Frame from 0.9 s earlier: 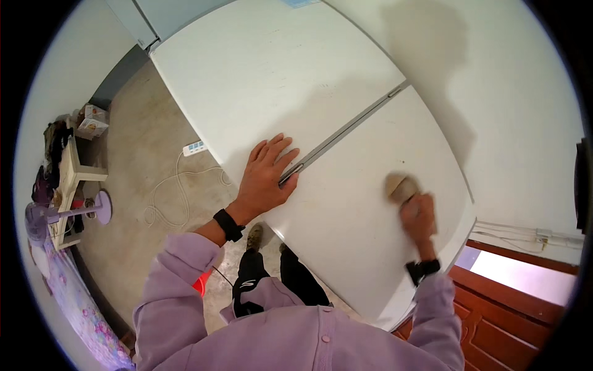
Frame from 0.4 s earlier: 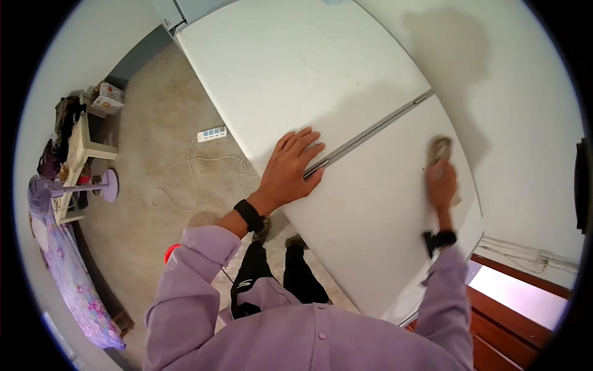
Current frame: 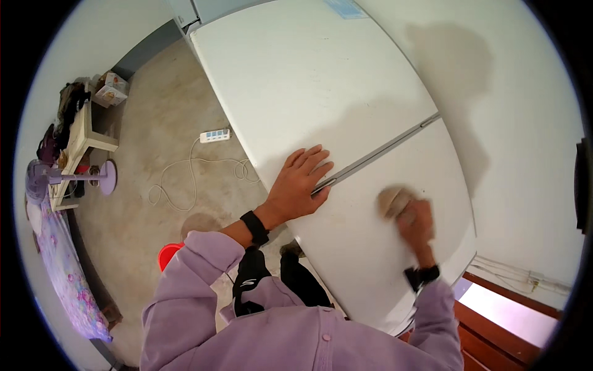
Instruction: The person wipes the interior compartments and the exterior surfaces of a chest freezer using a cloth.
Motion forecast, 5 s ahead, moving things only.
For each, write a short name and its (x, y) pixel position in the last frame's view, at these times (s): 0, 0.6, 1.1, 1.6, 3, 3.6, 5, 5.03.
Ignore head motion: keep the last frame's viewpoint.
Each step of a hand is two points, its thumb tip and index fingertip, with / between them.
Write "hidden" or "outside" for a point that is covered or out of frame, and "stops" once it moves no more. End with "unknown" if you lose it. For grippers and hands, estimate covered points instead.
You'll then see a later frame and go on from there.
beige cleaning cloth: (397, 203) (391, 136) (320, 248) (433, 148) (371, 157) (338, 215) (452, 156) (449, 150)
left hand: (325, 186)/(331, 165) (317, 173)/(327, 153) (314, 169)/(323, 158) (317, 170)/(322, 163) (323, 172)/(328, 167) (319, 172)/(323, 169) (248, 220)/(245, 205) (242, 236)/(238, 222)
right hand: (406, 211)/(411, 206) (381, 157)/(387, 150) (326, 256)/(326, 249) (421, 158)/(430, 154) (369, 175)/(378, 166) (330, 233)/(336, 227) (451, 167)/(458, 162) (448, 161)/(455, 158)

